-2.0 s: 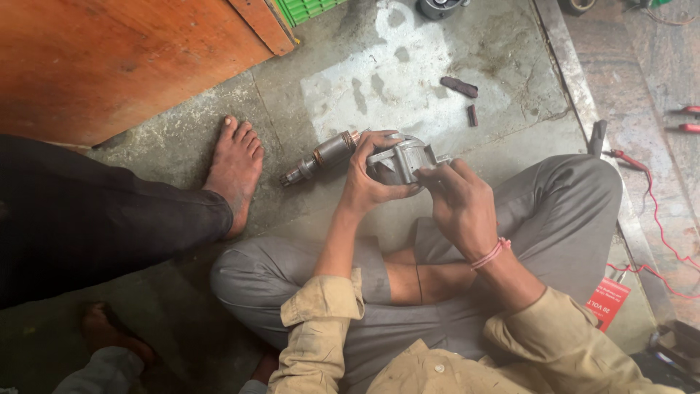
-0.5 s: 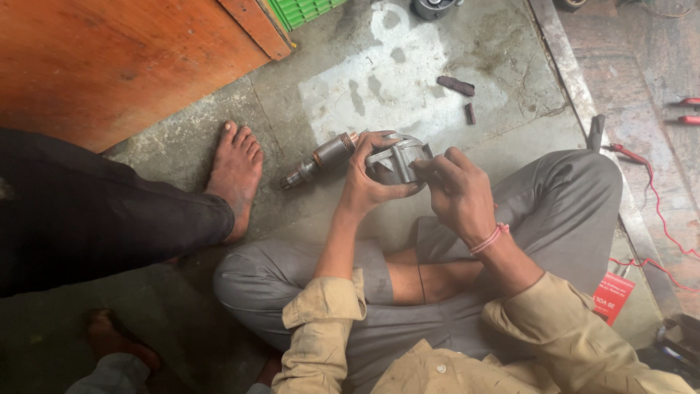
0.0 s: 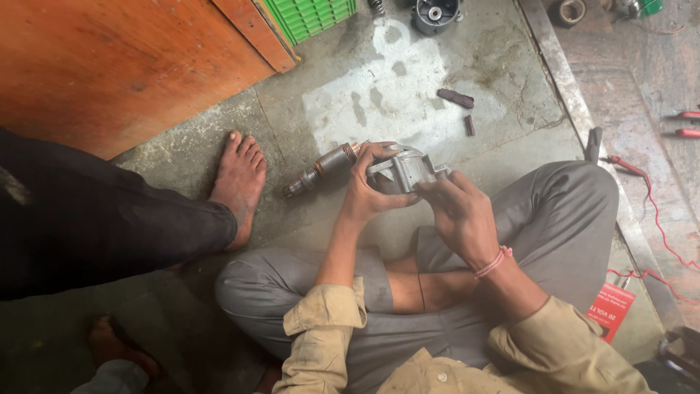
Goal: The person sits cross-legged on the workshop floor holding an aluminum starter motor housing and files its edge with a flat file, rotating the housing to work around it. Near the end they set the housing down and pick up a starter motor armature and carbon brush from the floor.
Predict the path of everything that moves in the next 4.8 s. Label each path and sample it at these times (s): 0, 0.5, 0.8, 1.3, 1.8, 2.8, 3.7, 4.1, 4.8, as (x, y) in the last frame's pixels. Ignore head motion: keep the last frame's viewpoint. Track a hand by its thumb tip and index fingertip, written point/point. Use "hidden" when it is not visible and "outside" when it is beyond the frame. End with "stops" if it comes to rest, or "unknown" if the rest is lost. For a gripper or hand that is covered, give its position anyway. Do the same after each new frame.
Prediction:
right hand: (426, 193)/(420, 181) (428, 191)/(416, 178) (430, 196)/(420, 181) (428, 184)/(418, 172) (424, 175)/(418, 163) (430, 178)/(417, 167) (420, 173)/(413, 161) (432, 182)/(412, 172) (433, 187)/(421, 181)

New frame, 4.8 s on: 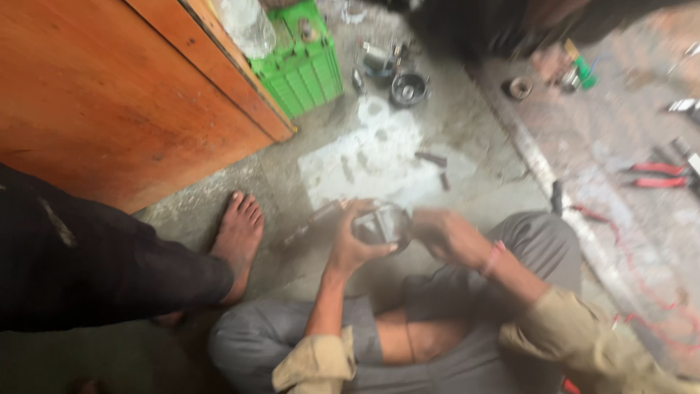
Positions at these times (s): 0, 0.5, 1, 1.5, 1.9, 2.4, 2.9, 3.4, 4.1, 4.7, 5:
aluminum starter motor housing: (383, 227) (391, 227) (400, 225) (394, 226) stops
starter motor armature: (318, 220) (318, 220) (318, 220) (318, 220) (318, 220) (332, 215) (334, 217) (335, 217) (327, 211) stops
small yellowish forked lever: hidden (408, 53) (408, 53) (408, 53) (408, 53) (408, 53) (408, 51) (421, 2) (620, 59) (487, 145) (432, 161)
left hand: (394, 248)/(377, 209) (375, 216)/(362, 203) (376, 210)/(375, 220) (375, 212)/(364, 227) (344, 209)/(336, 215) (342, 225)/(331, 202) (355, 231)/(332, 216) (359, 233)/(329, 214) (344, 220)/(318, 200) (342, 223)/(320, 206) (344, 224)/(323, 209)
right hand: (418, 236)/(407, 231) (462, 181)/(473, 178) (459, 181)/(473, 171) (466, 190)/(473, 175) (467, 186)/(478, 174) (455, 182)/(459, 173) (417, 59)/(414, 53) (436, 59)/(426, 37) (636, 54)/(635, 47) (501, 148)/(495, 152) (448, 166)/(440, 167)

